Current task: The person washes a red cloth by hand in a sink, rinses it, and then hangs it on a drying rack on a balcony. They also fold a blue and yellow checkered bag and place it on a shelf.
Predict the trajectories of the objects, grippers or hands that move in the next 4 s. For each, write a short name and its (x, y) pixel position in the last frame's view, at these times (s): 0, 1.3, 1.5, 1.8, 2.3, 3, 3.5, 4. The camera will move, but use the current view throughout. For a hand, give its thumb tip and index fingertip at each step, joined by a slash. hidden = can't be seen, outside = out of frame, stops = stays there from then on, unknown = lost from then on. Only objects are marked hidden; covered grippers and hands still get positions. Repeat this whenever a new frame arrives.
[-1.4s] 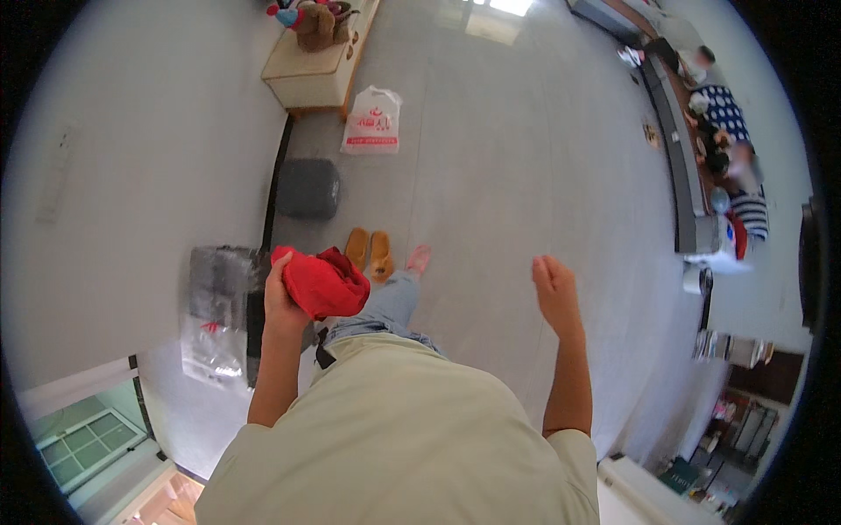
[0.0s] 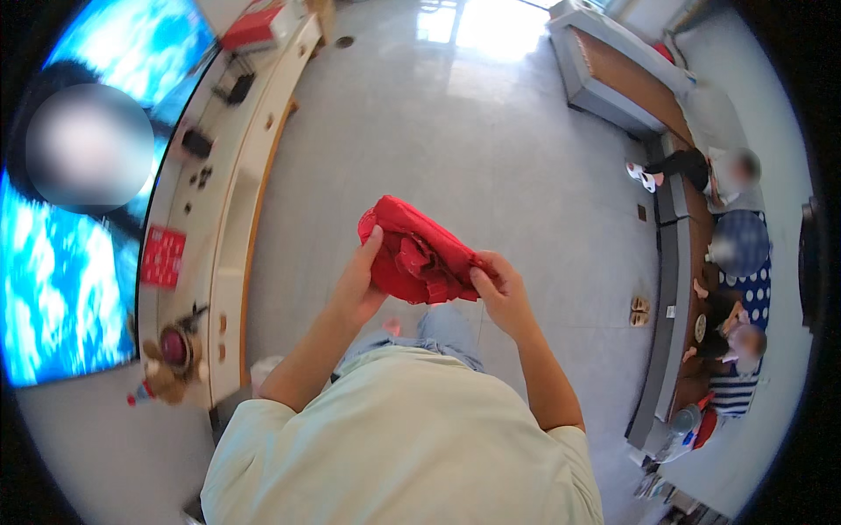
red bra: (418, 255) outside outside outside outside outside outside outside
left hand: (377, 236)/(395, 229) outside outside outside outside outside outside outside
right hand: (470, 277)/(465, 265) outside outside outside outside outside outside outside

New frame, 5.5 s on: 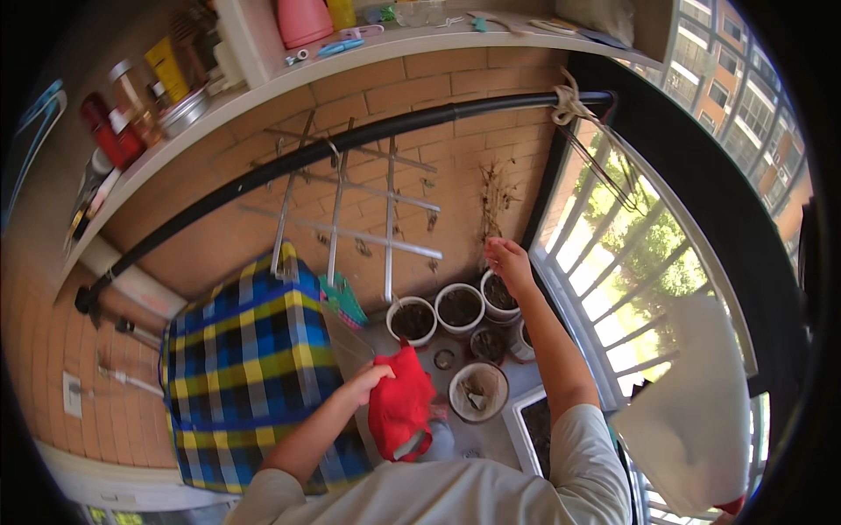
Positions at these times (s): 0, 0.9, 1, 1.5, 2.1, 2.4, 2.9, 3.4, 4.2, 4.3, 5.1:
red bra: (401, 400) (362, 278) (365, 268) (373, 262) (392, 248) (387, 241) (394, 240) (399, 257) (359, 226) (367, 227) (343, 255)
metal clip drying hanger: (342, 199) (342, 192) (339, 190) (326, 221) (323, 217) (323, 216) (312, 225) (330, 208) (347, 221) (362, 219) (368, 202)
left hand: (392, 375)/(400, 368) (354, 255)/(356, 254) (356, 248)/(358, 247) (364, 237)/(368, 235) (394, 219)/(393, 218) (394, 214)/(392, 214) (386, 227)/(387, 213) (354, 264)/(357, 261) (279, 197)/(286, 195) (284, 205)/(291, 207) (329, 269)/(318, 254)
right hand: (490, 244)/(485, 243) (356, 143)/(356, 130) (356, 140)/(356, 123) (369, 174)/(363, 176) (396, 183)/(388, 184) (398, 182)/(390, 185) (401, 209)/(400, 209) (415, 210)/(416, 211) (430, 211)/(431, 203) (409, 253)/(404, 245) (321, 259)/(319, 248)

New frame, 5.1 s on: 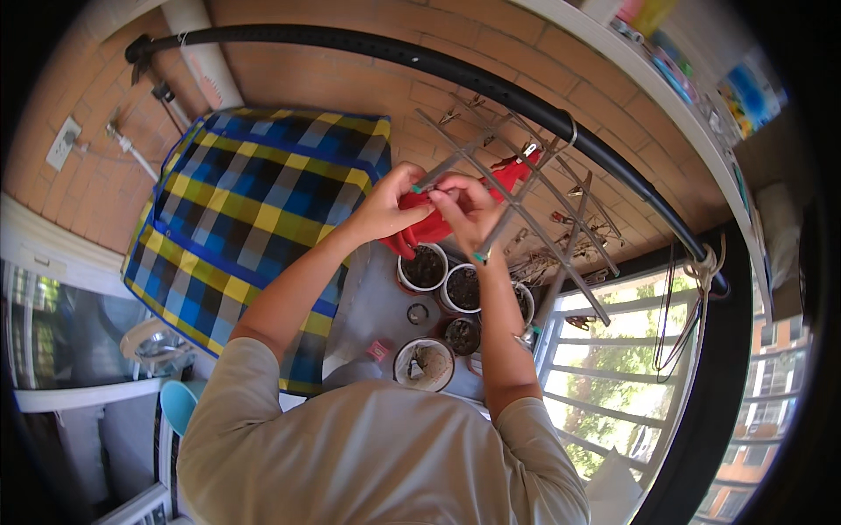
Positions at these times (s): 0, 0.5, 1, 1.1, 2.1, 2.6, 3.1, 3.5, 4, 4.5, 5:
red bra: (453, 207) (421, 231) (426, 233) (427, 235) (455, 206) (471, 196) (478, 307) (433, 410) (397, 469) (398, 458) (510, 379)
metal clip drying hanger: (523, 190) (508, 188) (513, 202) (513, 203) (517, 188) (535, 194) (526, 322) (467, 439) (409, 503) (427, 497) (536, 432)
left hand: (426, 204)/(427, 181) (419, 208)/(417, 196) (419, 215)/(421, 209) (420, 213)/(421, 207) (431, 209)/(427, 198) (435, 208)/(433, 195) (414, 318)/(415, 295) (379, 424)/(396, 403) (336, 455)/(359, 456) (413, 467)/(418, 464) (569, 422)/(569, 419)
right hand: (432, 195)/(439, 184) (431, 199)/(441, 182) (433, 208)/(446, 191) (432, 207)/(445, 193) (533, 174)/(521, 165) (562, 165)/(544, 154) (537, 303)/(527, 293) (483, 417)/(476, 407) (425, 499)/(421, 489) (453, 489)/(451, 481) (568, 423)/(569, 410)

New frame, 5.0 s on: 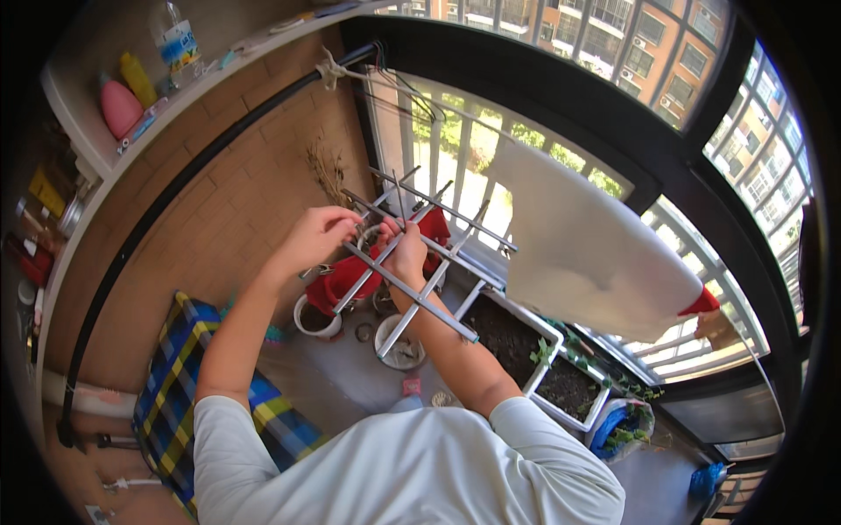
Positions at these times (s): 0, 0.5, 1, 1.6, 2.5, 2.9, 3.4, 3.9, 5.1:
red bra: (371, 265) (383, 192) (412, 167) (416, 192) (420, 177) stops
metal clip drying hanger: (405, 252) (414, 188) (435, 166) (431, 181) (413, 145) stops
blue and yellow checkered bag: (204, 400) (204, 400) (204, 400) (204, 400) (204, 400) (204, 400) (204, 400) (204, 400) (213, 446)
left hand: (352, 222)/(360, 221) (413, 114)/(423, 121) (433, 92)/(441, 99) (428, 122)/(432, 133) (365, 301)/(366, 297) (423, 468)/(415, 456) outside outside outside
right hand: (409, 220)/(398, 217) (416, 160)/(406, 159) (435, 135)/(423, 131) (421, 165)/(413, 163) (513, 349)/(510, 342) (522, 360)/(515, 352) (458, 416)/(457, 414) (309, 489)/(296, 491) (292, 483)/(287, 475)

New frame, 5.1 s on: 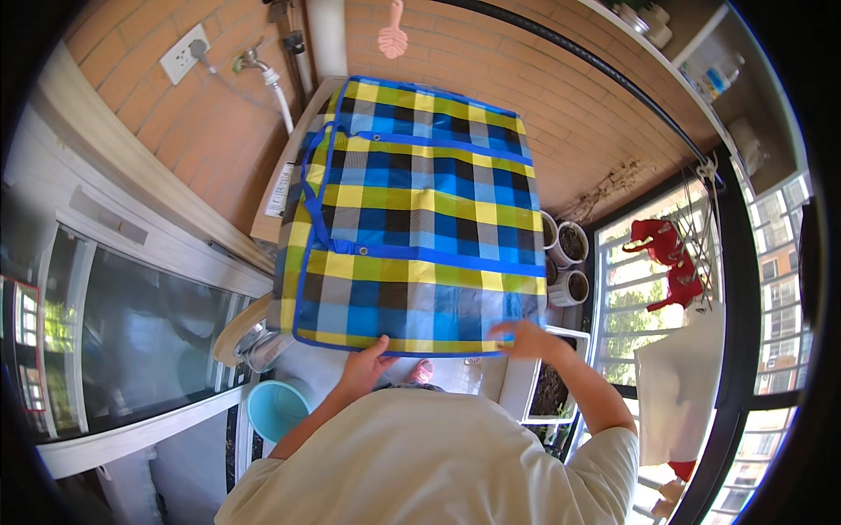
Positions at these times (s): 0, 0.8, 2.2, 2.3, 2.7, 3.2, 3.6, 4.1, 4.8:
blue and yellow checkered bag: (418, 217) (465, 146) (400, 235) (407, 248) (406, 247) (415, 230) (417, 231) (402, 226) (407, 223)
left hand: (384, 337)/(387, 330) (365, 184)/(360, 170) (321, 94)/(325, 93) (270, 161)/(272, 155) (296, 288)/(296, 291) (284, 205)/(279, 205) (264, 169)/(256, 162) (266, 287)/(258, 278) (276, 304)/(276, 296)
right hand: (505, 332)/(503, 322) (677, 159)/(665, 153) (535, 171)/(539, 182) (530, 180)/(537, 191) (536, 187)/(545, 194) (557, 194)/(562, 201) (555, 220)/(554, 217) (517, 326)/(503, 321) (513, 325)/(497, 318)

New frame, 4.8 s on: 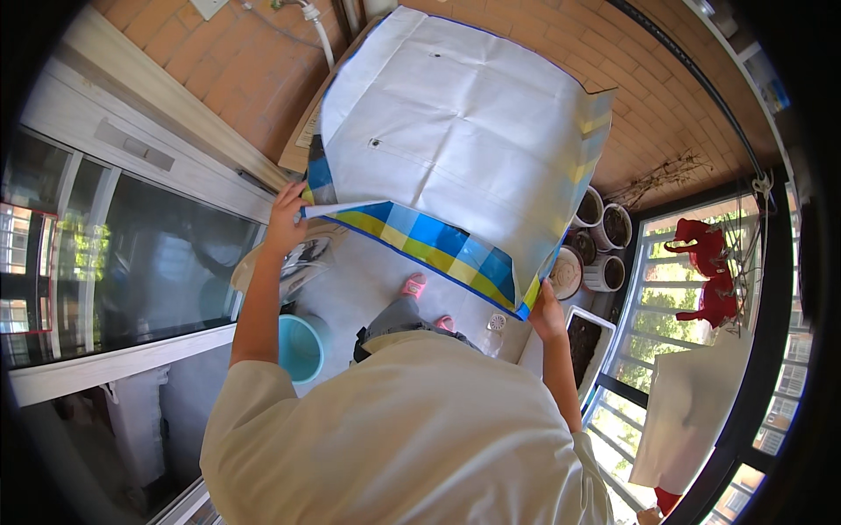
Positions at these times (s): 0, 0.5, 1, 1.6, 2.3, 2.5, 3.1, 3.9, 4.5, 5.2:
blue and yellow checkered bag: (453, 164) (463, 155) (459, 158) (453, 142) (444, 150) (441, 149) (434, 156) (436, 162) (458, 160) (482, 172)
left hand: (304, 215)/(306, 205) (324, 225)/(327, 201) (311, 215)/(329, 205) (318, 216)/(327, 210) (329, 179)/(325, 175) (318, 201)/(322, 193) (306, 233)/(309, 221) (319, 207)/(312, 194) (320, 198)/(320, 193) (311, 188)/(311, 183)
right hand: (546, 280)/(531, 270) (545, 280)/(531, 271) (545, 279)/(540, 270) (403, 109)/(383, 95) (414, 109)/(399, 94) (413, 108)/(398, 93) (414, 109)/(399, 92) (413, 109)/(399, 91) (421, 98)/(406, 86) (541, 306)/(518, 306)

